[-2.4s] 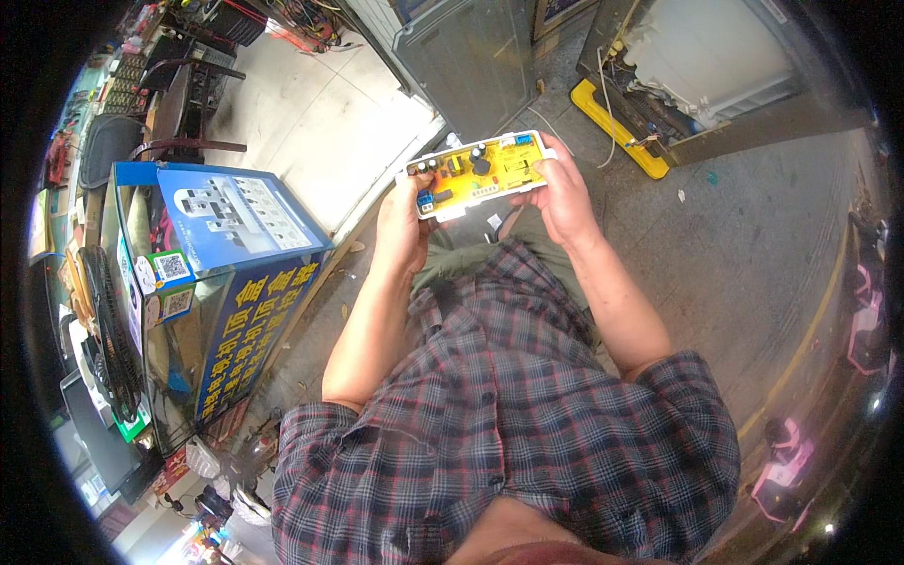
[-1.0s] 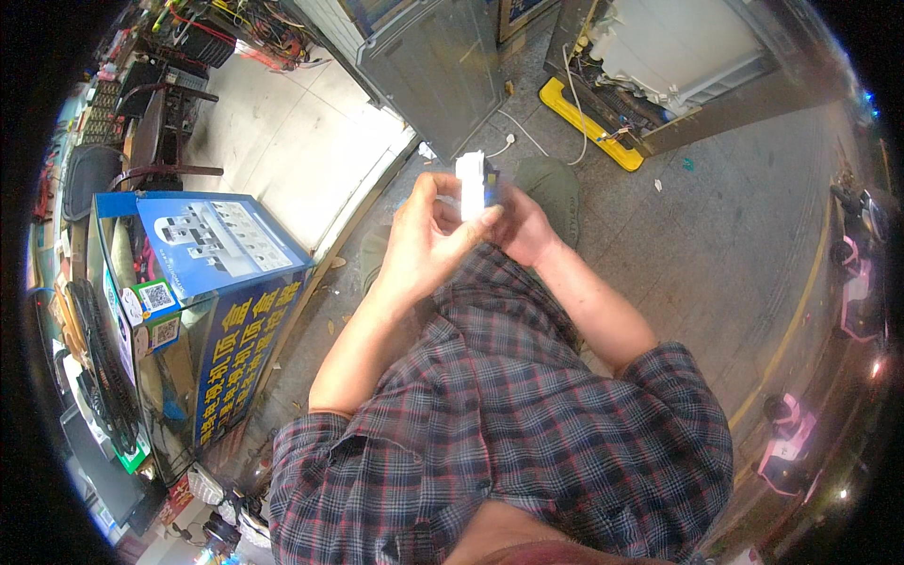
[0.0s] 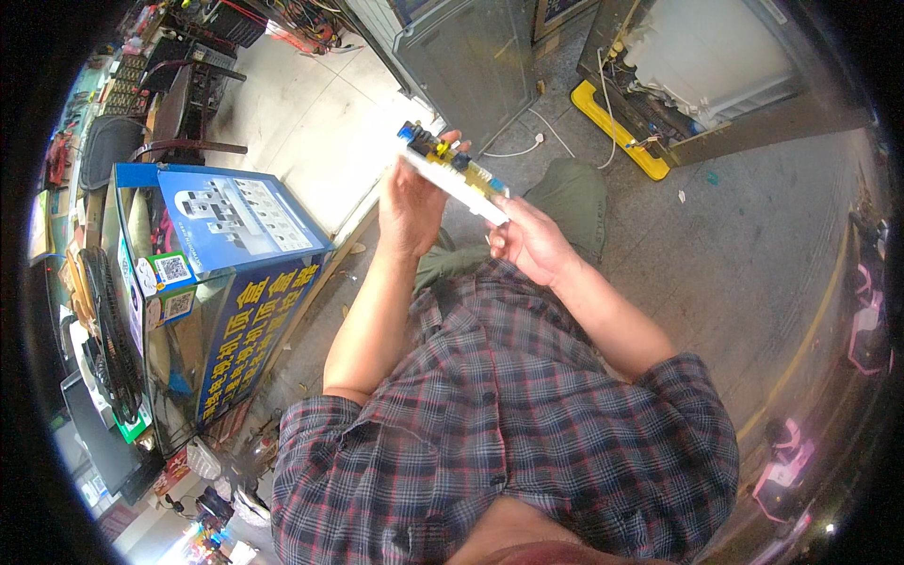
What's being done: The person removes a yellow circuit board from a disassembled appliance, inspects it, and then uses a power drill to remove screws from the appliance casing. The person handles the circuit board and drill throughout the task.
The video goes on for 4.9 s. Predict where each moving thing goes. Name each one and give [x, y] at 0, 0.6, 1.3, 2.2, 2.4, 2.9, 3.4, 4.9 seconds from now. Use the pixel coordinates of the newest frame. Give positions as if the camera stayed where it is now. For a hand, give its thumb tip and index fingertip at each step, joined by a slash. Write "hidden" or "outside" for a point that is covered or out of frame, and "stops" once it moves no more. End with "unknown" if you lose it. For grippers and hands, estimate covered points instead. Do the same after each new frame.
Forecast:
yellow circuit board in white housing: [452, 172] [456, 169] [460, 171] [486, 166] [484, 172] [477, 184] [462, 197] [447, 221]
left hand: [395, 151]/[433, 128] [360, 152]/[427, 120] [364, 155]/[432, 124] [415, 156]/[446, 141] [413, 159]/[446, 140] [395, 173]/[440, 138] [389, 171]/[428, 137] [472, 174]/[501, 171]
right hand: [503, 201]/[486, 205] [515, 177]/[505, 170] [519, 178]/[508, 169] [543, 170]/[528, 161] [532, 190]/[532, 174] [513, 225]/[533, 192] [494, 258]/[515, 221] [432, 292]/[415, 242]

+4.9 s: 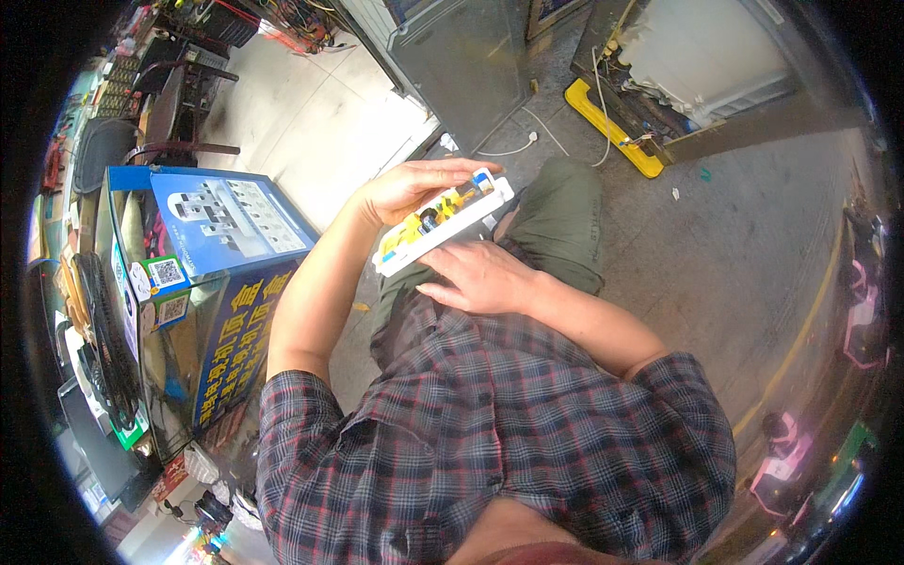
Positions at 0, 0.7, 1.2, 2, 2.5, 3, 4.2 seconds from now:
left hand: [467, 175]/[496, 171] [472, 182]/[499, 184] [472, 184]/[499, 187] [476, 183]/[500, 189] [475, 187]/[499, 190] [475, 189]/[499, 193] [453, 148]/[481, 158]

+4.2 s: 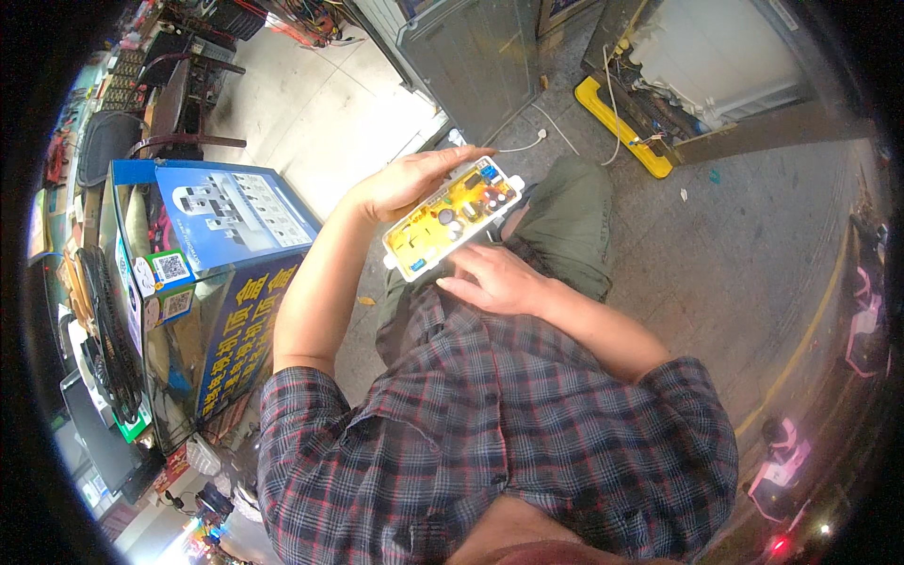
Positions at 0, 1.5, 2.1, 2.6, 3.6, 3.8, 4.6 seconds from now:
yellow circuit board in white housing: [451, 218] [521, 175] [554, 200] [561, 197] [565, 202] stops
left hand: [464, 146]/[492, 156] [470, 119]/[504, 125] [522, 177]/[529, 175] [538, 178]/[543, 178] [549, 192]/[550, 196] [552, 196]/[553, 198] [558, 206]/[559, 203]
right hand: [445, 286]/[437, 253] [545, 215]/[533, 211] [600, 197]/[577, 194] [611, 195]/[586, 196] stops

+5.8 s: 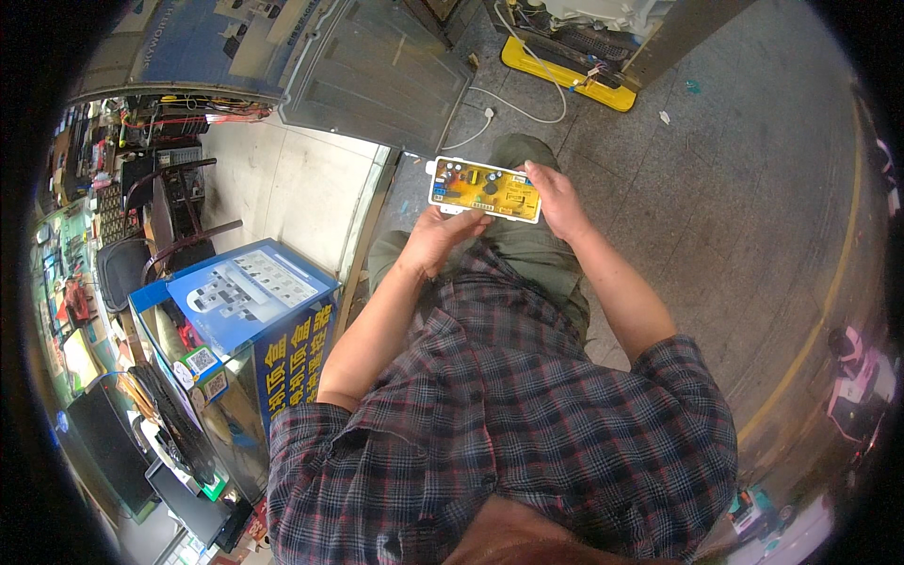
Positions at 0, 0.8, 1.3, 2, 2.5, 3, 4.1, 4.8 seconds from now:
yellow circuit board in white housing: [484, 189] [485, 190] [486, 188] [457, 201] [455, 186] [449, 197] [446, 190] [439, 181]
left hand: [475, 211]/[480, 205] [475, 210]/[480, 203] [474, 207]/[478, 200] [437, 196]/[444, 191] [453, 254]/[451, 246] [449, 272]/[455, 260] [461, 296]/[462, 289] [453, 240]/[462, 226]
right hand: [530, 166]/[513, 176] [533, 165]/[513, 175] [540, 158]/[514, 172] [473, 236]/[486, 182] [479, 219]/[484, 166] [472, 221]/[467, 171] [474, 209]/[460, 164] [453, 209]/[459, 163]

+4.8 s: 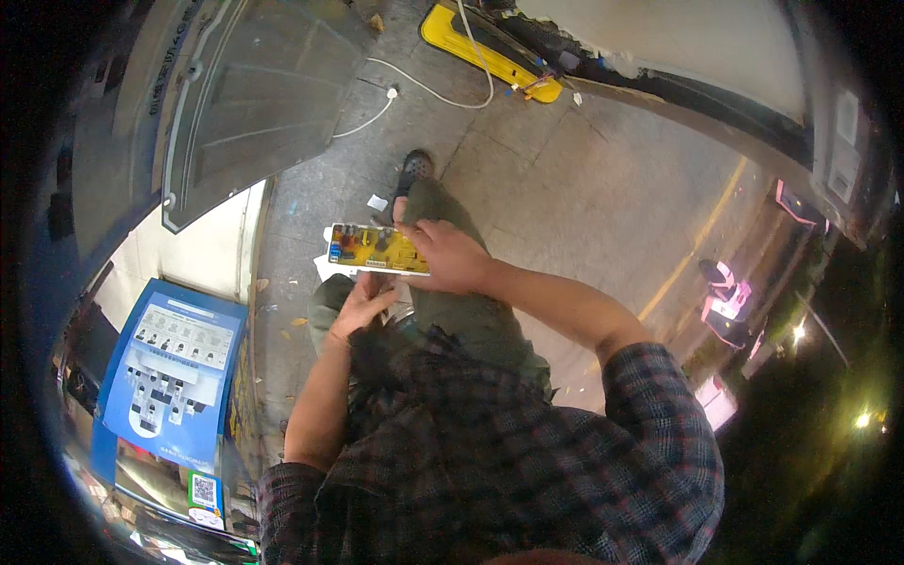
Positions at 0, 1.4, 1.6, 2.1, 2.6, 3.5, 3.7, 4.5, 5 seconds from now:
yellow circuit board in white housing: [383, 250] [511, 244] stops
left hand: [396, 294]/[391, 265] [519, 255]/[519, 228] stops
right hand: [408, 284]/[401, 224] [538, 76]/[534, 83] [539, 81]/[537, 78] [550, 77]/[541, 77] [536, 82]/[537, 84] [551, 88]/[547, 85] [558, 87]/[552, 84] [547, 83]/[541, 80] [551, 82]/[541, 79]

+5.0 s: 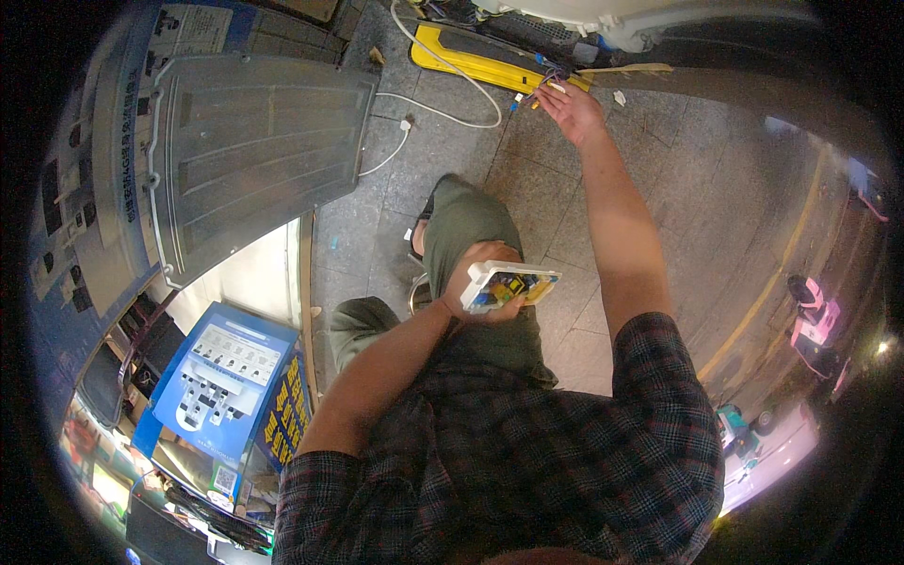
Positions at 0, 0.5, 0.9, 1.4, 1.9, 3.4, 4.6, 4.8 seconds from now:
yellow circuit board in white housing: [510, 285] [510, 286] [510, 286] [511, 281] [470, 232] [338, 343] [223, 339] [213, 360]
left hand: [519, 302]/[521, 269] [519, 301]/[520, 266] [520, 300]/[521, 268] [519, 298]/[519, 265] [463, 233]/[471, 217] [351, 381]/[344, 360] [230, 509]/[224, 507] [231, 502]/[224, 502]
right hand: [562, 84]/[552, 82] [559, 83]/[555, 85] [560, 88]/[559, 93] [561, 90]/[564, 93] [544, 183]/[522, 178] [377, 358]/[350, 319] [244, 344]/[208, 314] [234, 369]/[197, 337]

